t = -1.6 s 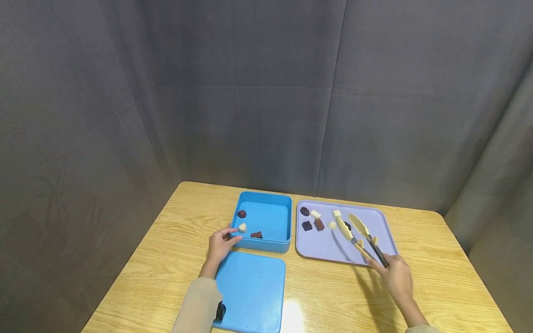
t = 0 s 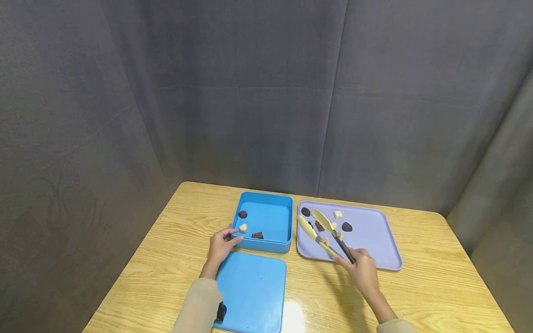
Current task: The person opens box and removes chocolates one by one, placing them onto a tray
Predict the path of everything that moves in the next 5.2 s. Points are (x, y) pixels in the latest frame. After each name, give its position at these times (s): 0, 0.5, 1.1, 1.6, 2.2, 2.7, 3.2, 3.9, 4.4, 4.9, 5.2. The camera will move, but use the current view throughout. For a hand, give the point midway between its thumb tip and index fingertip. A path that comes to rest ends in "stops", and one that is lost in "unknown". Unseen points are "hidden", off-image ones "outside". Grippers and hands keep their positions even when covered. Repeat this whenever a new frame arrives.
yellow tongs: (326, 237) (316, 236) (309, 235) (302, 233) (293, 231) (289, 229) (283, 228) (277, 226) (275, 225) (270, 223) (269, 222)
right hand: (337, 248) (328, 245) (321, 244) (315, 242) (306, 245) (302, 244) (295, 236) (288, 231) (283, 232) (278, 229) (278, 228)

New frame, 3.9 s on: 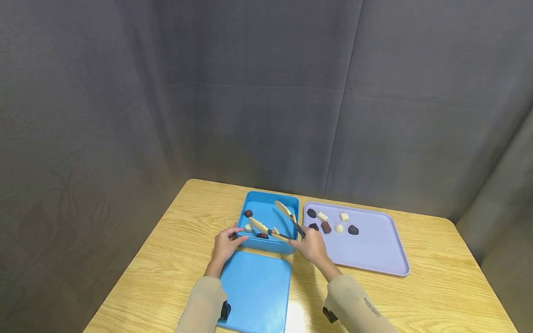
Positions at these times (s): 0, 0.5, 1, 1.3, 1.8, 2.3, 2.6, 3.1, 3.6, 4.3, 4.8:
yellow tongs: (282, 227) (280, 226) (275, 223) (274, 223) (272, 220) (271, 219) (271, 220) (270, 220) (270, 221) (278, 222) (285, 223)
round brown chocolate: (248, 214) (248, 214) (248, 214) (248, 214) (248, 214) (248, 214) (248, 214) (247, 214) (247, 215) (256, 214) (264, 213)
right hand: (293, 232) (288, 233) (283, 230) (283, 228) (283, 223) (284, 220) (284, 220) (282, 221) (283, 223) (292, 226) (299, 228)

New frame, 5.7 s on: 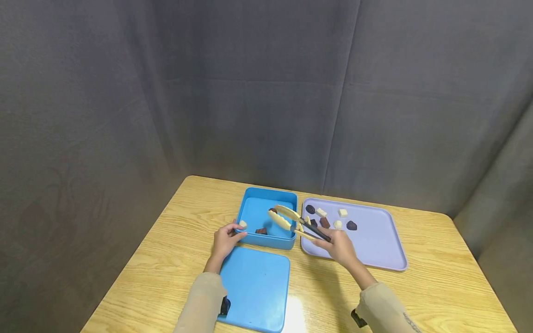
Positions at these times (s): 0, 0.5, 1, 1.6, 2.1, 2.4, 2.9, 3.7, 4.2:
yellow tongs: (297, 224) (308, 223) (325, 233) (335, 245) (339, 252) (339, 252) (339, 253) (341, 238) hidden
round brown chocolate: (274, 210) (285, 208) (300, 216) (311, 226) (314, 234) stops
right hand: (313, 231) (325, 234) (340, 243) (351, 257) (353, 263) (352, 263) (352, 263) (353, 248) unknown

